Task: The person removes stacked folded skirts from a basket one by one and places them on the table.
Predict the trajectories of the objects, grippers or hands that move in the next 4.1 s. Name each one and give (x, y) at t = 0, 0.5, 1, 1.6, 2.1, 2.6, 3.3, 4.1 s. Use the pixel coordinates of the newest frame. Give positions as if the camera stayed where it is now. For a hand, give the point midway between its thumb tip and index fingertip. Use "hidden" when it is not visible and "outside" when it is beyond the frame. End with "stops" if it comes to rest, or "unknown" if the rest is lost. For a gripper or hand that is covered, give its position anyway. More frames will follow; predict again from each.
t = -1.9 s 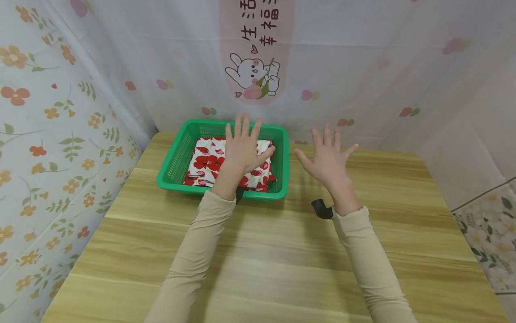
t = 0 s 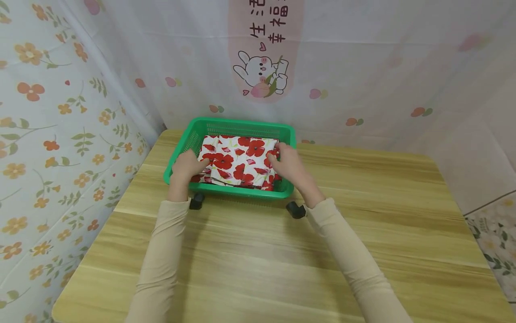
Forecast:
white skirt with red flowers: (239, 161) (239, 161) (239, 161) (237, 161) (237, 161) (237, 160) (241, 156) (253, 150)
left hand: (204, 163) (203, 164) (204, 164) (205, 168) (205, 167) (208, 161) (211, 154) (220, 147)
right hand: (274, 150) (269, 158) (269, 157) (266, 160) (264, 166) (267, 162) (272, 155) (285, 148)

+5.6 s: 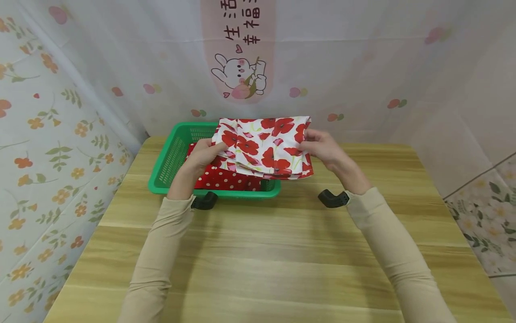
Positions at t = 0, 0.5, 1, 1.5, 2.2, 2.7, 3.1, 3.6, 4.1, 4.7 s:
white skirt with red flowers: (263, 147) (272, 147) (284, 147) (295, 147) (312, 148) (322, 149) (330, 150) (341, 151) (349, 151) (352, 153)
left hand: (230, 145) (239, 145) (249, 145) (260, 147) (277, 149) (287, 150) (296, 151) (309, 151) (316, 150) (321, 153)
right hand: (298, 142) (309, 142) (320, 140) (331, 142) (352, 142) (364, 144) (374, 144) (386, 144) (395, 144) (399, 146)

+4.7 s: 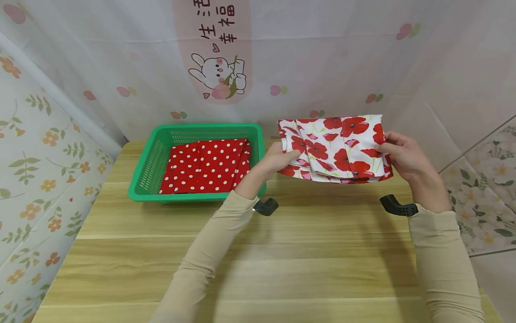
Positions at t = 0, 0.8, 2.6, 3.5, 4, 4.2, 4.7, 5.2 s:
white skirt with red flowers: (334, 149) (335, 153) (325, 167) (320, 174) stops
left hand: (303, 150) (306, 154) (303, 169) (295, 178) (287, 179) (292, 184) (297, 178) (305, 167)
right hand: (377, 141) (377, 145) (362, 162) (353, 171) (357, 176) (356, 178) (354, 173) (340, 162)

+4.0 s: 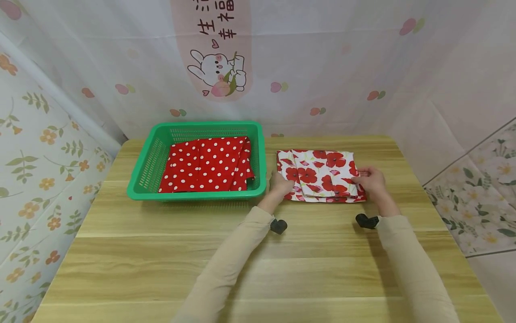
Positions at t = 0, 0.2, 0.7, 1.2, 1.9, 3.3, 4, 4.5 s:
left hand: (288, 178) (292, 182) (297, 177) (305, 165) (297, 158) (251, 151) (231, 153) (213, 155)
right hand: (358, 174) (357, 177) (355, 172) (342, 160) (327, 155) (281, 150) (264, 152) (249, 157)

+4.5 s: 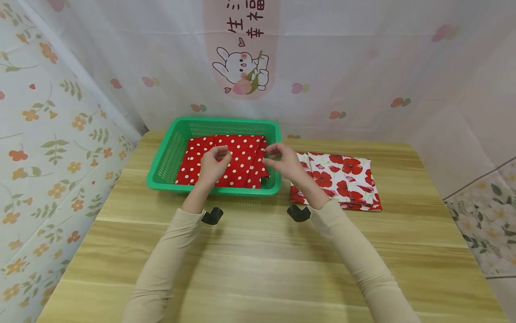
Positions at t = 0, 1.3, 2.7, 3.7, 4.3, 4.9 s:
left hand: (231, 152) (189, 166) (195, 171) (196, 162) (191, 153) (185, 151)
right hand: (267, 156) (252, 158) (258, 151) (247, 169) (251, 153) (250, 153)

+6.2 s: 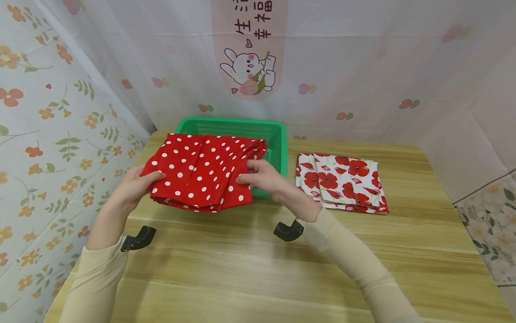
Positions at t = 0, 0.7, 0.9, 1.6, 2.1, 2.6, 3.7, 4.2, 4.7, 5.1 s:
red skirt with white polka dots: (205, 171) (192, 189) (188, 195) (175, 215) (170, 230) (175, 245) (191, 245) (195, 246) stops
left hand: (166, 170) (154, 190) (148, 196) (131, 219) (126, 236) (132, 251) (153, 252) (149, 256) (163, 206) (179, 159)
right hand: (241, 179) (227, 200) (224, 207) (216, 235) (214, 253) (216, 264) (228, 264) (241, 271) (239, 232) (242, 187)

